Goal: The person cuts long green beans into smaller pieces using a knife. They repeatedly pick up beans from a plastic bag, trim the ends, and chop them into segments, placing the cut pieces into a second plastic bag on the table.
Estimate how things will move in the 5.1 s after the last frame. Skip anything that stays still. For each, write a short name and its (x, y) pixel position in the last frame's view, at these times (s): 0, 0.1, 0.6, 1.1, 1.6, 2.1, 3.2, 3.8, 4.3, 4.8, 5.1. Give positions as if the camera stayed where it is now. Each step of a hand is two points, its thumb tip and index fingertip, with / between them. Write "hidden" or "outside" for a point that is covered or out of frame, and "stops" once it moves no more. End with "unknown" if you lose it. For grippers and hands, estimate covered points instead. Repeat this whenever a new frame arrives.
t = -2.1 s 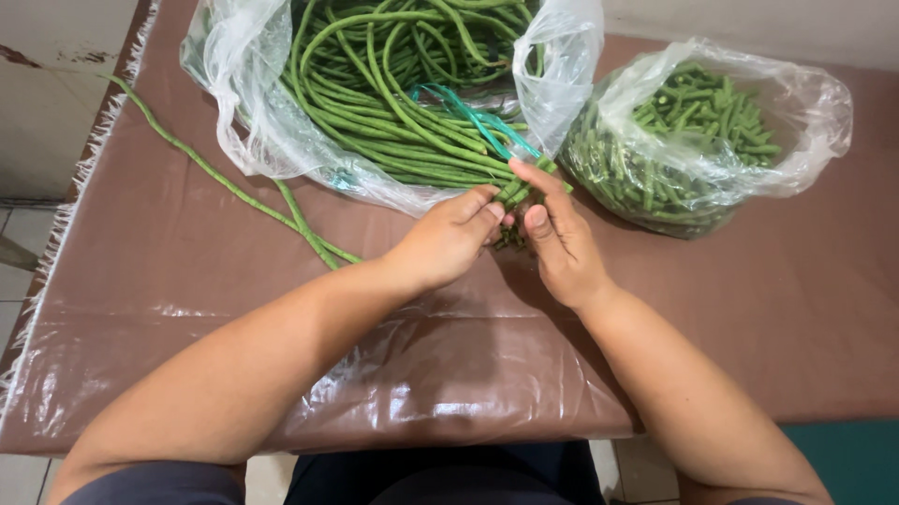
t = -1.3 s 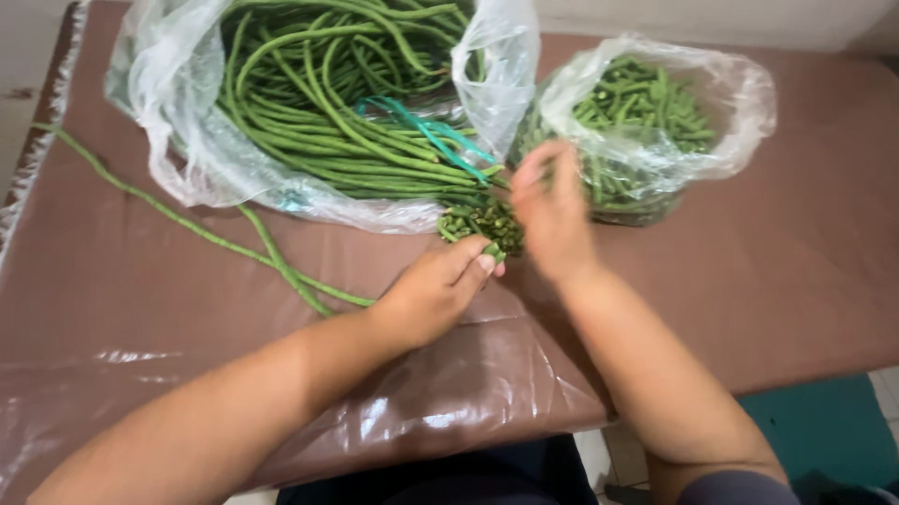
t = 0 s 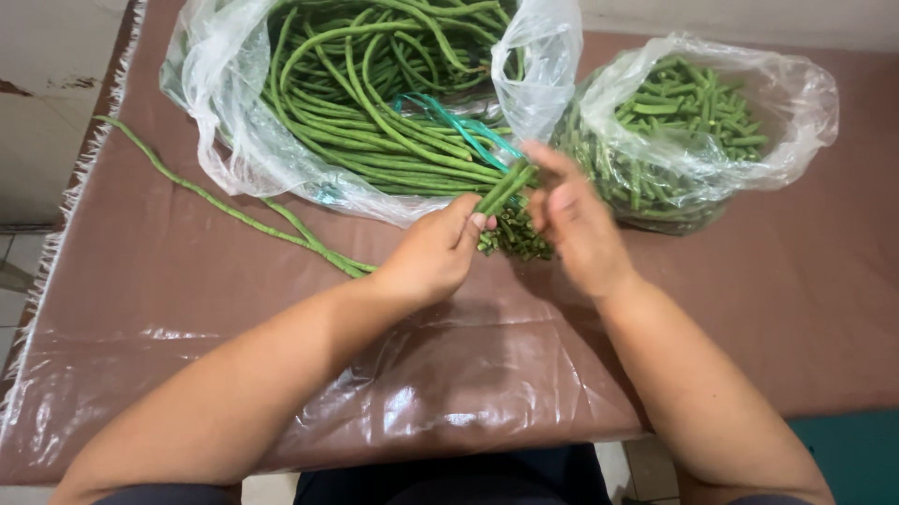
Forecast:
small knife with orange handle: hidden hidden hidden (504, 197) (520, 193) hidden (711, 117) (535, 172) (514, 185) (492, 198) (506, 190)
small bunch of long green beans: (354, 267) (358, 268) (360, 268) (371, 275) (373, 272) (372, 257) (400, 261) (391, 257) (377, 251) (386, 265) (398, 266)
left hand: (485, 217)/(487, 216) (485, 217)/(486, 216) (486, 217)/(487, 217) (496, 233)/(494, 233) (504, 240)/(495, 236) (486, 221)/(484, 226) (512, 248)/(517, 242) (500, 237)/(491, 190) (479, 212)/(474, 209) (492, 226)/(486, 227) (505, 240)/(497, 231)
right hand: (560, 190)/(537, 151) (527, 211)/(511, 163) (516, 216)/(501, 172) (517, 210)/(515, 204) (506, 214)/(515, 216) (538, 207)/(517, 176) (736, 90)/(725, 91) (517, 202)/(519, 202) (517, 212)/(505, 164) (509, 213)/(505, 196) (519, 199)/(522, 193)

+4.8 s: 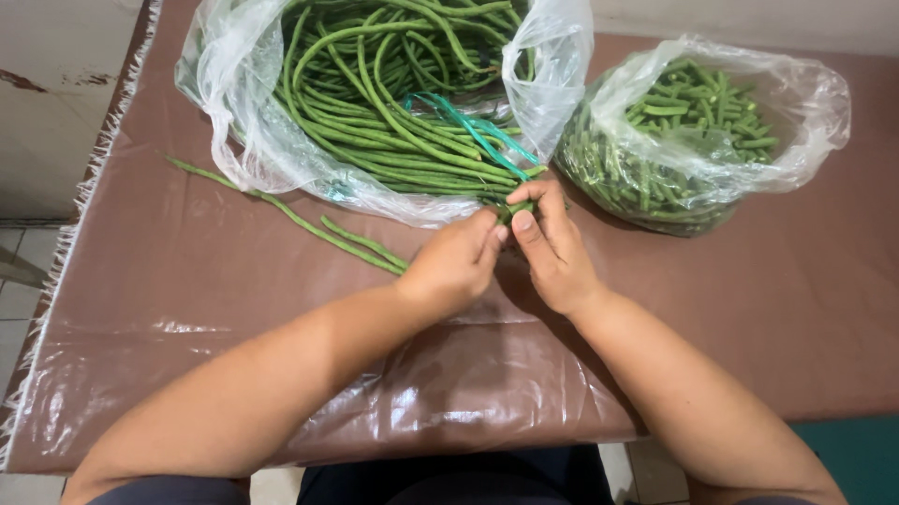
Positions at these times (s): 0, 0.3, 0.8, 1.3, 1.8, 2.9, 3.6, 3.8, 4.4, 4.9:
small knife with orange handle: (503, 201) (517, 193) (542, 202) hidden hidden hidden hidden hidden hidden (553, 192)
small bunch of long green beans: (396, 267) (408, 268) (400, 255) (387, 255) (387, 259) (400, 261) (364, 263) (364, 265) (389, 275) (499, 229)
left hand: (503, 229)/(496, 230) (515, 243)/(507, 234) (513, 239)/(500, 174) (492, 217)/(491, 218) (495, 218)/(491, 218) (502, 236)/(487, 159) (487, 220)/(487, 223) (486, 219)/(487, 219) (503, 248)/(509, 244) (501, 238)/(500, 217)
right hand: (520, 215)/(516, 199) (530, 202)/(533, 196) (526, 205)/(525, 205) (556, 203)/(535, 173) (517, 221)/(510, 181) (550, 203)/(546, 178) (535, 208)/(514, 168) (515, 217)/(499, 174) (516, 208)/(525, 206) (531, 199)/(530, 200)

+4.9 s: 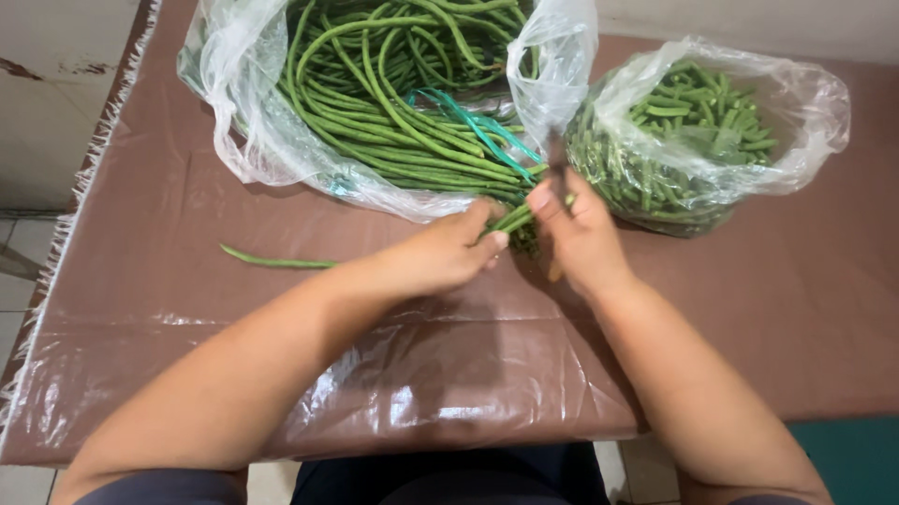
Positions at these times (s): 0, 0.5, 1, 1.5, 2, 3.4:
small knife with orange handle: (558, 189) (536, 191) (513, 192) (764, 125) (566, 189) (502, 199)
small bunch of long green beans: (503, 226) (498, 208) (342, 284) (305, 282) (513, 236) (502, 220)
left hand: (505, 235)/(503, 214) (497, 223)/(487, 228) (521, 250)/(512, 247) (517, 240)/(522, 200) (504, 239)/(518, 231) (505, 231)/(505, 240)
right hand: (535, 196)/(534, 197) (529, 212)/(510, 176) (532, 200)/(536, 189) (807, 90)/(745, 95) (539, 201)/(539, 206) (519, 205)/(518, 211)

